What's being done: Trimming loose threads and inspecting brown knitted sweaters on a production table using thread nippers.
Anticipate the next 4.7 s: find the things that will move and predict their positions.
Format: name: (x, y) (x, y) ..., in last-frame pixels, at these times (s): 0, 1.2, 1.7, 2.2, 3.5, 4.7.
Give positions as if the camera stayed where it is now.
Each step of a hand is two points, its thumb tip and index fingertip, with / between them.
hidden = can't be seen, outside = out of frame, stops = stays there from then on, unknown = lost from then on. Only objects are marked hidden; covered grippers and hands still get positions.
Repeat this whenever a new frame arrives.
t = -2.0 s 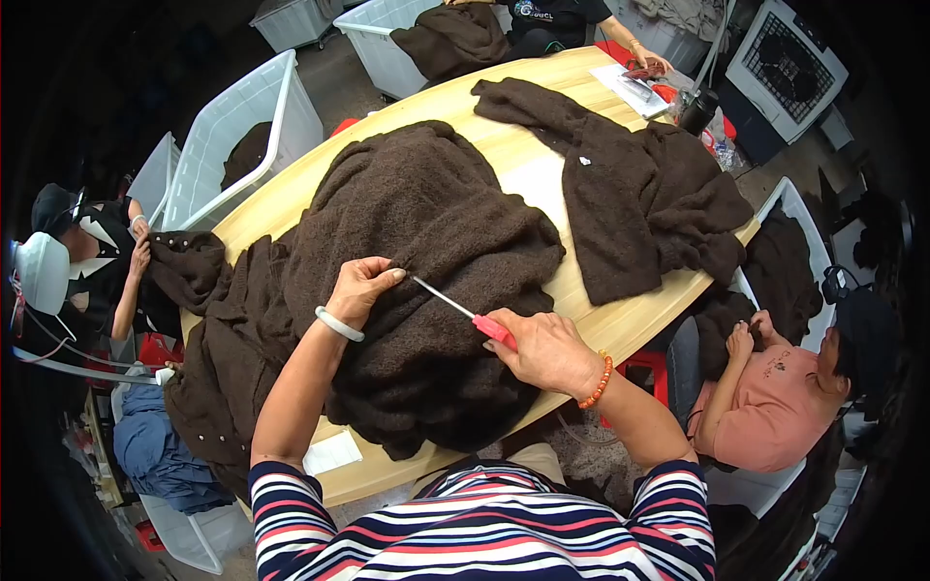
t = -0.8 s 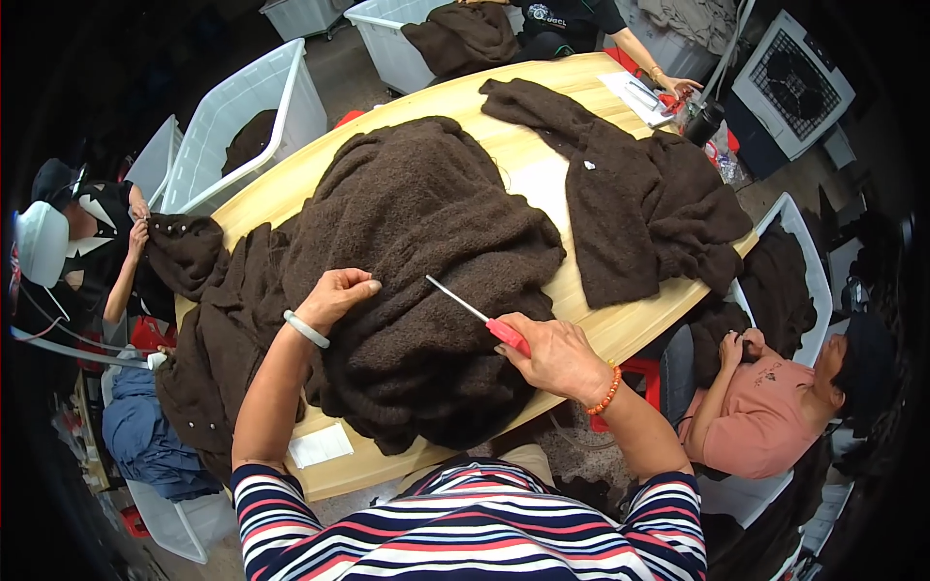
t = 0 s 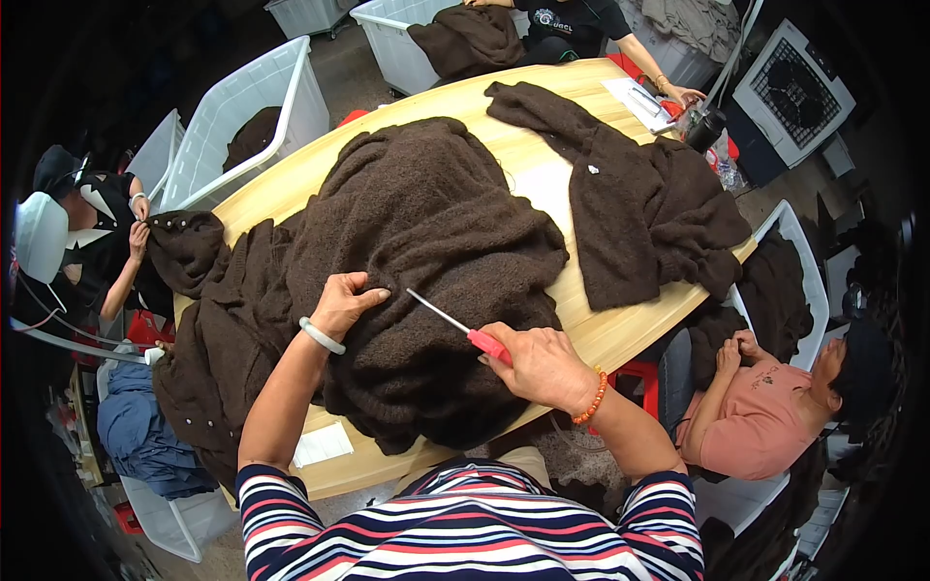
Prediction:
red-handled tool with long metal tip: (480, 338) (482, 364) (457, 401) (496, 325) (635, 57) (375, 331)
brown knitted buttoned sweater: (433, 264) (429, 269) (412, 279) (370, 303) (471, 258) (416, 279)
left hand: (388, 295)/(389, 291) (383, 316)/(365, 307) (361, 335)/(360, 327) (500, 404)/(466, 342) (279, 179)/(313, 154) (315, 275)/(318, 269)
right hand: (486, 357)/(492, 338) (491, 382)/(481, 355) (471, 420)/(460, 393) (496, 360)/(481, 316) (621, 78)/(626, 60) (385, 349)/(392, 330)

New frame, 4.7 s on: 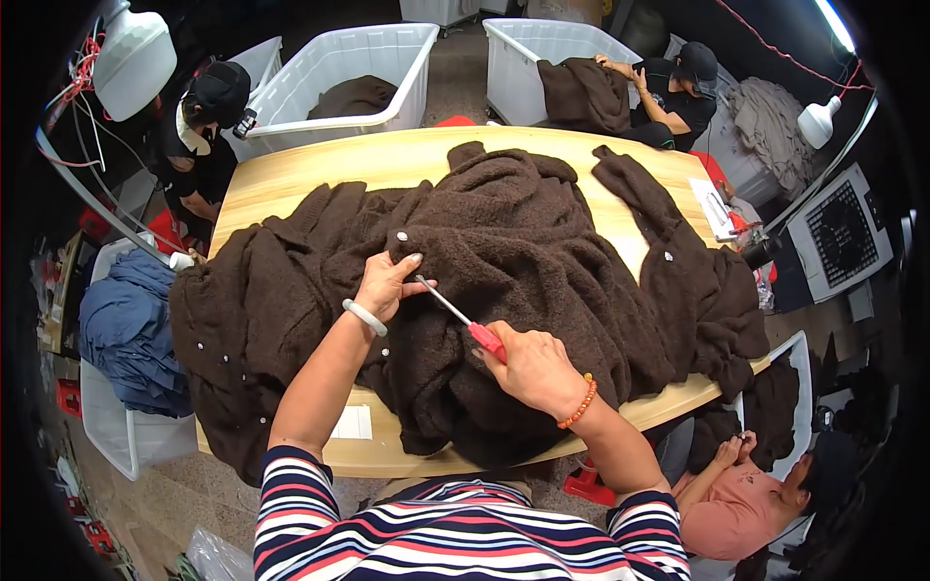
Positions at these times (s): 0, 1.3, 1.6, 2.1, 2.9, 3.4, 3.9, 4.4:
red-handled tool with long metal tip: (480, 333) (520, 364) (521, 362) (495, 383) (513, 393) (500, 404) (477, 404) hidden
brown knitted buttoned sweater: (516, 298) (518, 303) (515, 301) (513, 305) (514, 310) (510, 309) (544, 328) (613, 343)
left hand: (419, 256)/(422, 252) (423, 285)/(434, 284) (431, 285)/(429, 293) (421, 292)/(425, 298) (424, 319)/(432, 324) (383, 283)/(402, 285) (397, 296)/(405, 285) (530, 464)/(539, 458)
right hand: (486, 353)/(495, 337) (519, 385)/(524, 364) (519, 381)/(526, 360) (498, 400)/(507, 381) (515, 414)/(523, 398) (504, 420)/(506, 397) (489, 421)/(498, 410) (612, 385)/(618, 382)

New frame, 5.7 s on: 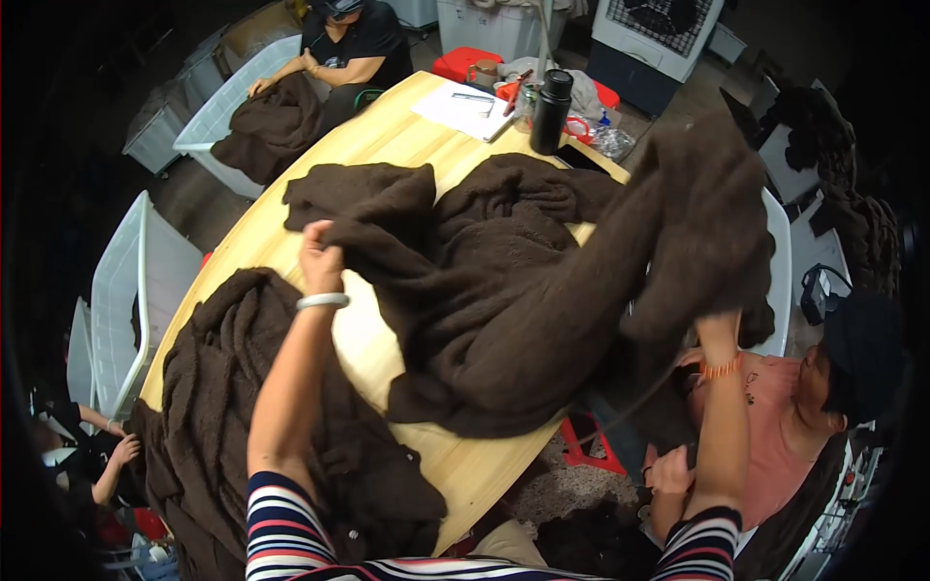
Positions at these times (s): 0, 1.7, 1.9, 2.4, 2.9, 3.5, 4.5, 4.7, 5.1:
red-handled tool with long metal tip: hidden (283, 421) (326, 278) (375, 426) (308, 469) (230, 488) (338, 518) (335, 531) (335, 541)
brown knitted buttoned sweater: (538, 327) (525, 283) stops
brown knitted buttoned sweater: (240, 385) (260, 570) (245, 423) (250, 446) (214, 494) (239, 470) (259, 444) (260, 438) (251, 458)
right hand: (686, 279)/(699, 243) (346, 466)/(276, 430) (350, 322)/(334, 282) (383, 451)/(368, 423) (318, 485)/(295, 463) (251, 498)/(226, 479) (348, 533)/(334, 508) (348, 546)/(342, 528) (346, 553)/(332, 534)

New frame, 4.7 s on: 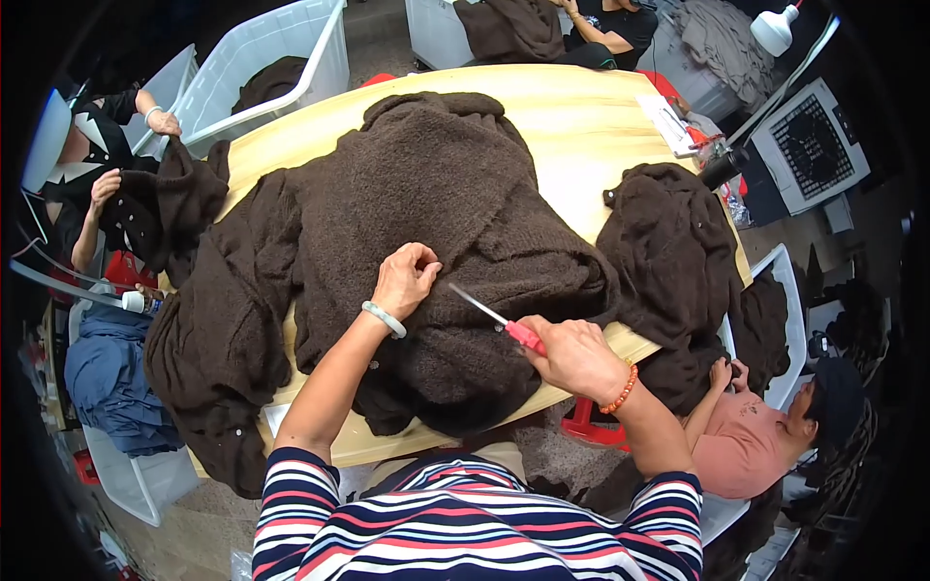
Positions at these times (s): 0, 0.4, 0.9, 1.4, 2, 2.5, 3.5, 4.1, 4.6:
red-handled tool with long metal tip: (517, 331) (517, 340) (485, 371) (484, 387) (474, 402) (447, 425) (584, 297) (654, 176) (578, 248)
brown knitted buttoned sweater: (439, 225) (433, 233) (429, 238) (429, 236) (431, 243) (438, 241) (477, 200) (510, 207) (442, 239)
left hand: (436, 263)/(430, 260) (423, 305)/(415, 294) (416, 303)/(412, 298) (392, 342)/(394, 328) (377, 340)/(374, 330) (363, 360)/(372, 344) (466, 251)/(502, 231) (336, 210)/(368, 187) (416, 367)/(388, 315)
right hand: (526, 351)/(527, 331) (521, 357)/(519, 331) (501, 385)/(506, 367) (497, 402)/(494, 382) (485, 415)/(486, 396) (470, 437)/(471, 423) (566, 314)/(589, 294) (641, 188)/(646, 175) (558, 267)/(573, 249)

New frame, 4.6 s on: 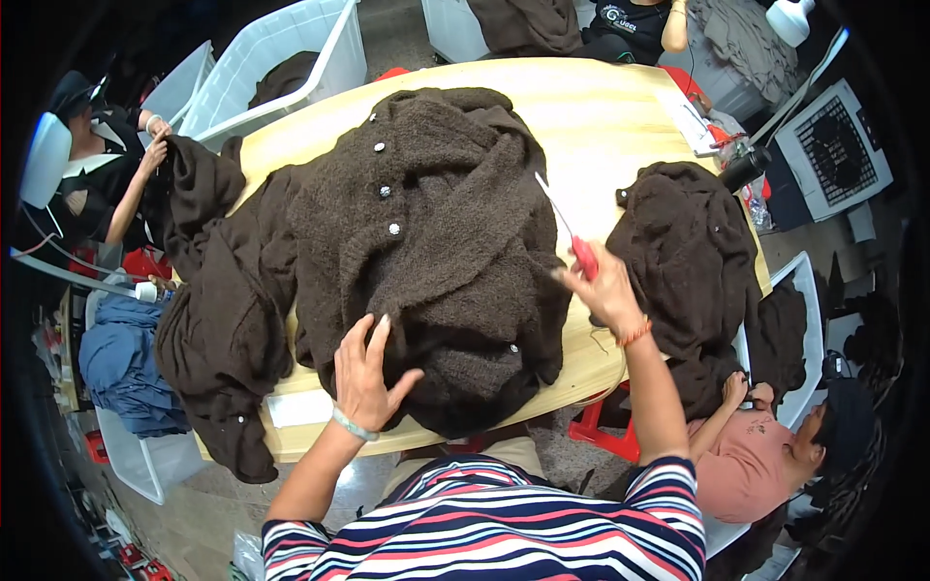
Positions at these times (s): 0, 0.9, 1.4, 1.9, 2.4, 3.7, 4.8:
red-handled tool with long metal tip: (581, 251) (471, 432) (475, 386) (441, 405) (486, 377) (515, 334) (512, 337)
brown knitted buttoned sweater: (436, 240) (422, 249) (428, 257) (427, 257) (429, 253) (440, 237) (452, 242)
left hand: (407, 366)/(377, 315) (389, 349)/(391, 330) (387, 296)/(387, 274) (376, 311)/(376, 297) (411, 272)/(416, 257) (441, 262)/(442, 258) (411, 266)/(415, 266)
right hand: (558, 271)/(576, 252) (482, 439)/(486, 417) (477, 404)/(481, 378) (451, 416)/(460, 394) (486, 397)/(491, 372) (519, 356)/(527, 336) (517, 357)/(526, 340)

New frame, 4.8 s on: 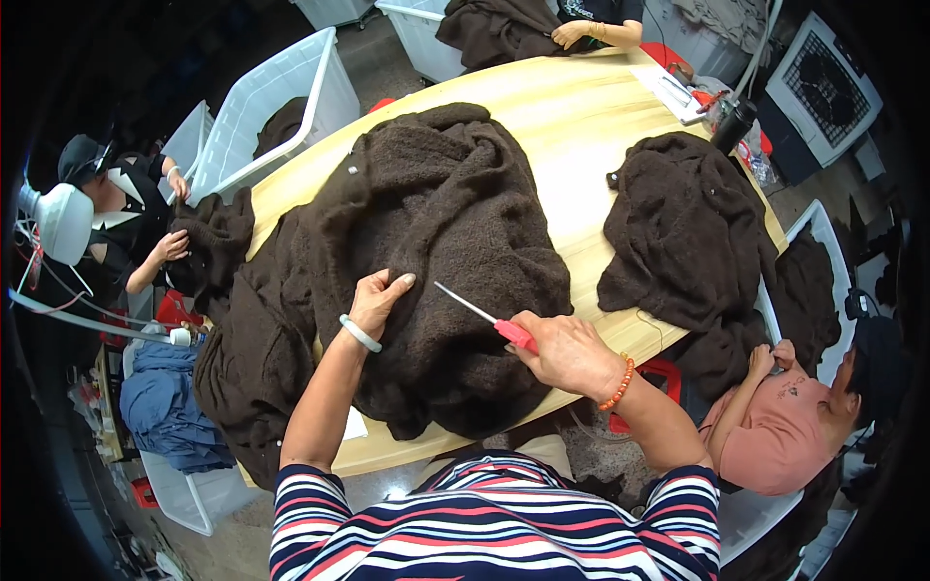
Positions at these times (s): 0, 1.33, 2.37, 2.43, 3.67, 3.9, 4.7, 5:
red-handled tool with long metal tip: (507, 330) (481, 362) (504, 373) (513, 361) (465, 329) (493, 371) (510, 379) (583, 349)
brown knitted buttoned sweater: (439, 250) (424, 264) (408, 251) (410, 256) (410, 272) stops
left hand: (410, 279)/(414, 279) (389, 341)/(394, 331) (416, 293)/(417, 289) (430, 299)/(427, 290) (420, 357)/(407, 342) (450, 399)/(449, 383) (488, 441)/(496, 428) (537, 530)/(560, 471)
right hand: (514, 348)/(522, 331) (493, 376)/(497, 357) (508, 391)/(504, 367) (512, 380)/(505, 354) (486, 347)/(467, 342) (513, 380)/(498, 379) (528, 377)/(500, 358) (584, 357)/(569, 336)

